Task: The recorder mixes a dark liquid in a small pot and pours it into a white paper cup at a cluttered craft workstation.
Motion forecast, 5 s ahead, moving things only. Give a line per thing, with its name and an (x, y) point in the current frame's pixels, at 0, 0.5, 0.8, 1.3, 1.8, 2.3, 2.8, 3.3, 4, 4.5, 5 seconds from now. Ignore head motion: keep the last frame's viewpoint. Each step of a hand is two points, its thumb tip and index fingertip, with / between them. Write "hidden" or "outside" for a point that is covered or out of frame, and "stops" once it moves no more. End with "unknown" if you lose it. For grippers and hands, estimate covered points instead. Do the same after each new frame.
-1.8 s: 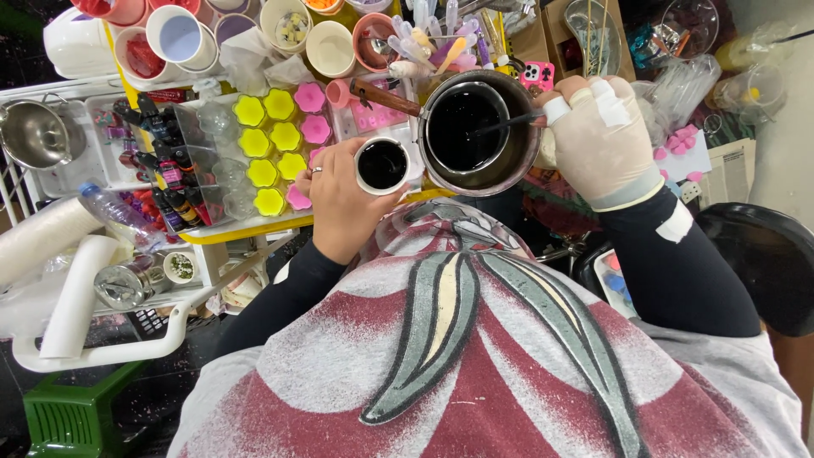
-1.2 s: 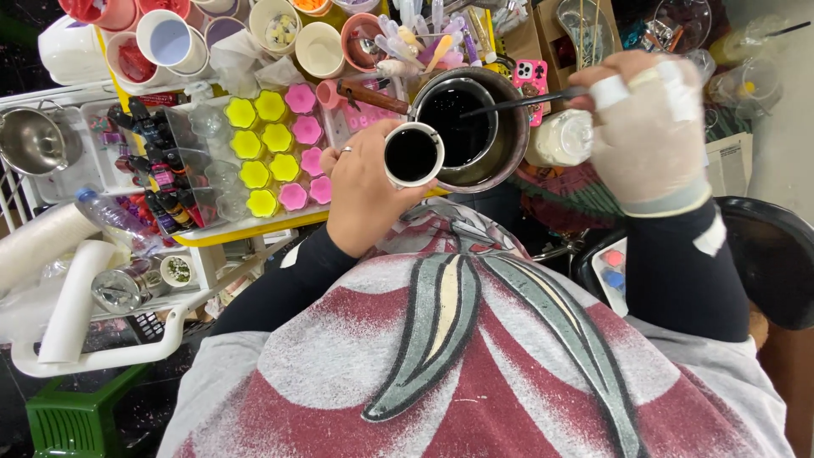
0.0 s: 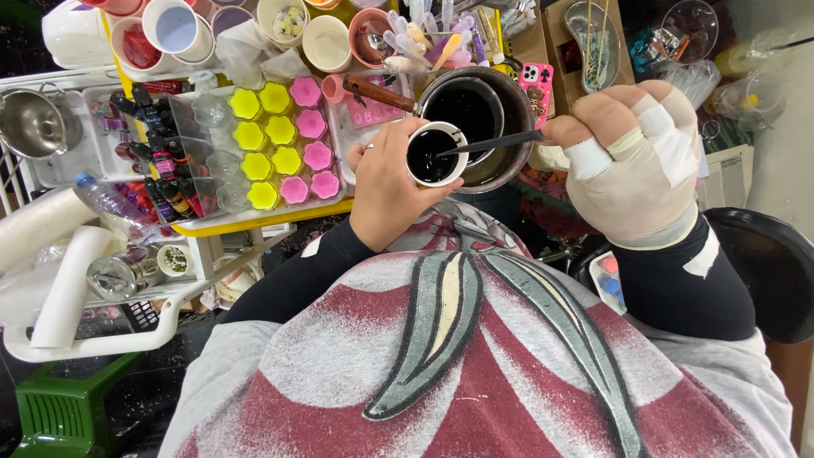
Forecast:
white paper cup: (436, 155) (428, 154) (399, 155) (391, 157) (396, 158) (396, 157) (399, 157) (406, 159) (429, 143) (439, 149) (439, 149)
long black stirring spoon: (491, 144) (541, 112) (497, 120) (492, 124) (491, 127) (486, 134) (485, 124) (499, 130) (529, 111) (489, 137) (486, 137)
left hand: (459, 182)/(428, 128) (449, 181)/(417, 127) (424, 175)/(389, 130) (420, 176)/(385, 133) (423, 179)/(388, 133) (422, 177)/(386, 131) (424, 178)/(390, 130) (432, 182)/(395, 129) (450, 166)/(417, 112) (460, 176)/(430, 122) (462, 177)/(432, 124)
right hand: (554, 136)/(549, 126) (655, 126)/(630, 122) (552, 110)/(545, 106) (525, 119)/(526, 107) (524, 131)/(525, 103) (527, 135)/(525, 117) (526, 119)/(519, 107) (540, 126)/(534, 113) (639, 121)/(629, 93) (562, 130)/(546, 111) (553, 131)/(540, 117)

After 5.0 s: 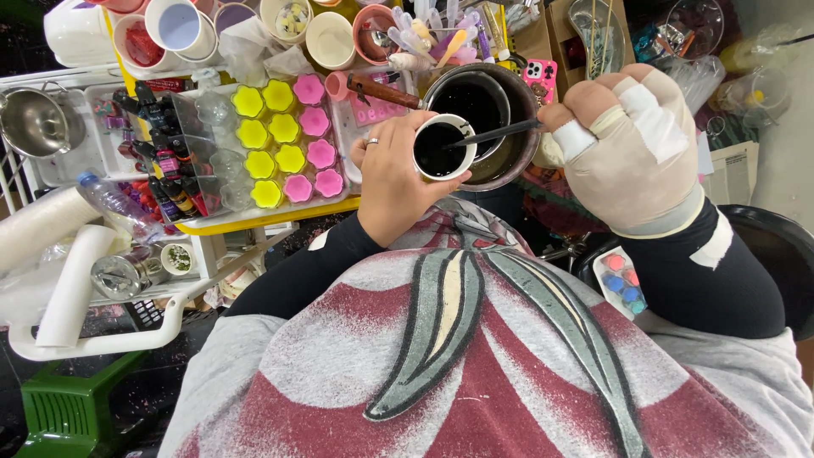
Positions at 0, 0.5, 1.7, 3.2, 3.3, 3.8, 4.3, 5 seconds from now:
white paper cup: (444, 148) (405, 143) (396, 151) (439, 150) (440, 151) (414, 148) (393, 150) (402, 155)
long black stirring spoon: (492, 135) (509, 115) (502, 121) (494, 135) (493, 138) (539, 98) (498, 117) (502, 118)
left hand: (467, 175)/(436, 122) (433, 165)/(398, 120) (424, 171)/(388, 127) (461, 177)/(428, 121) (463, 177)/(430, 121) (437, 170)/(402, 120) (421, 173)/(385, 124) (427, 178)/(393, 128)
right hand: (560, 129)/(547, 115) (566, 106)/(563, 100) (557, 114)/(543, 96) (569, 121)/(559, 115) (560, 119)/(551, 116) (627, 102)/(614, 99) (549, 112)/(545, 103) (554, 110)/(548, 99)

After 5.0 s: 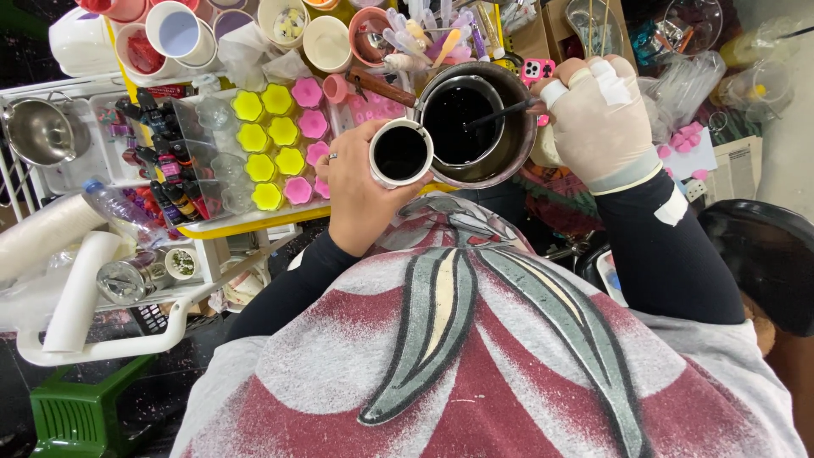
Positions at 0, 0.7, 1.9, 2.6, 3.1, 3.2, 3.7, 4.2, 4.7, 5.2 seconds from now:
white paper cup: (401, 153) (413, 150) (440, 150) (405, 154) (402, 161) (403, 163) (410, 164) (409, 164) (410, 163) (413, 159)
long black stirring spoon: (500, 114) (513, 100) (493, 139) (494, 122) (490, 126) (490, 127) (492, 126) (486, 126) (492, 117) (494, 122)
left hand: (426, 176)/(391, 126) (437, 175)/(404, 124) (465, 178)/(433, 122) (431, 176)/(395, 127) (428, 183)/(390, 134) (428, 186)/(390, 135) (434, 188)/(399, 137) (432, 189)/(399, 137) (434, 188)/(399, 134) (437, 185)/(403, 129)
right hand: (552, 105)/(546, 94) (573, 99)/(576, 90) (551, 125)/(551, 123) (540, 115)/(542, 118) (523, 118)/(533, 115) (520, 122)/(532, 117) (526, 124)/(534, 118) (526, 124)/(517, 105) (531, 125)/(518, 105) (548, 123)/(532, 110)

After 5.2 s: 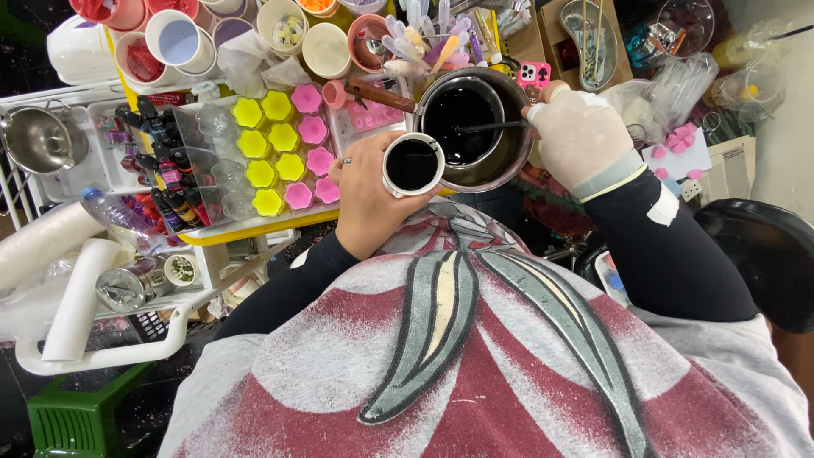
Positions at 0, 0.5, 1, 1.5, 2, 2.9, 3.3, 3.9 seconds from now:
white paper cup: (413, 164) (417, 157) (439, 150) (438, 153) (439, 156) (397, 161) stops
long black stirring spoon: (492, 127) (510, 111) (509, 133) (491, 138) (493, 146) (484, 117) stops
left hand: (438, 189)/(403, 135) (442, 184)/(407, 129) (462, 175)/(431, 124) (462, 181)/(432, 128) (463, 185)/(432, 131) (425, 181)/(385, 136) (428, 182)/(391, 136) (431, 182)/(394, 135)
right hand: (546, 128)/(530, 115) (566, 102)/(569, 100) (590, 126)/(589, 114) (561, 129)/(552, 119) (558, 137)/(553, 132) (526, 112)/(529, 110) (526, 127)/(514, 103) (525, 127)/(512, 104)

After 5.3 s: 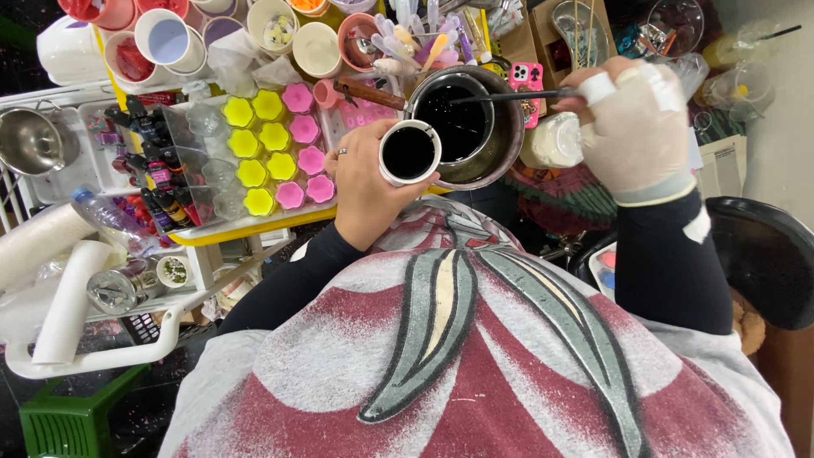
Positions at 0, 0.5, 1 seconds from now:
white paper cup: (410, 151) (430, 143) (428, 149)
long black stirring spoon: (511, 97) (489, 130) (473, 142)
left hand: (433, 176)/(397, 127) (451, 168)/(418, 114) (448, 172)/(414, 121)
right hand: (571, 103)/(578, 93) (547, 129)/(555, 122) (531, 136)/(535, 131)

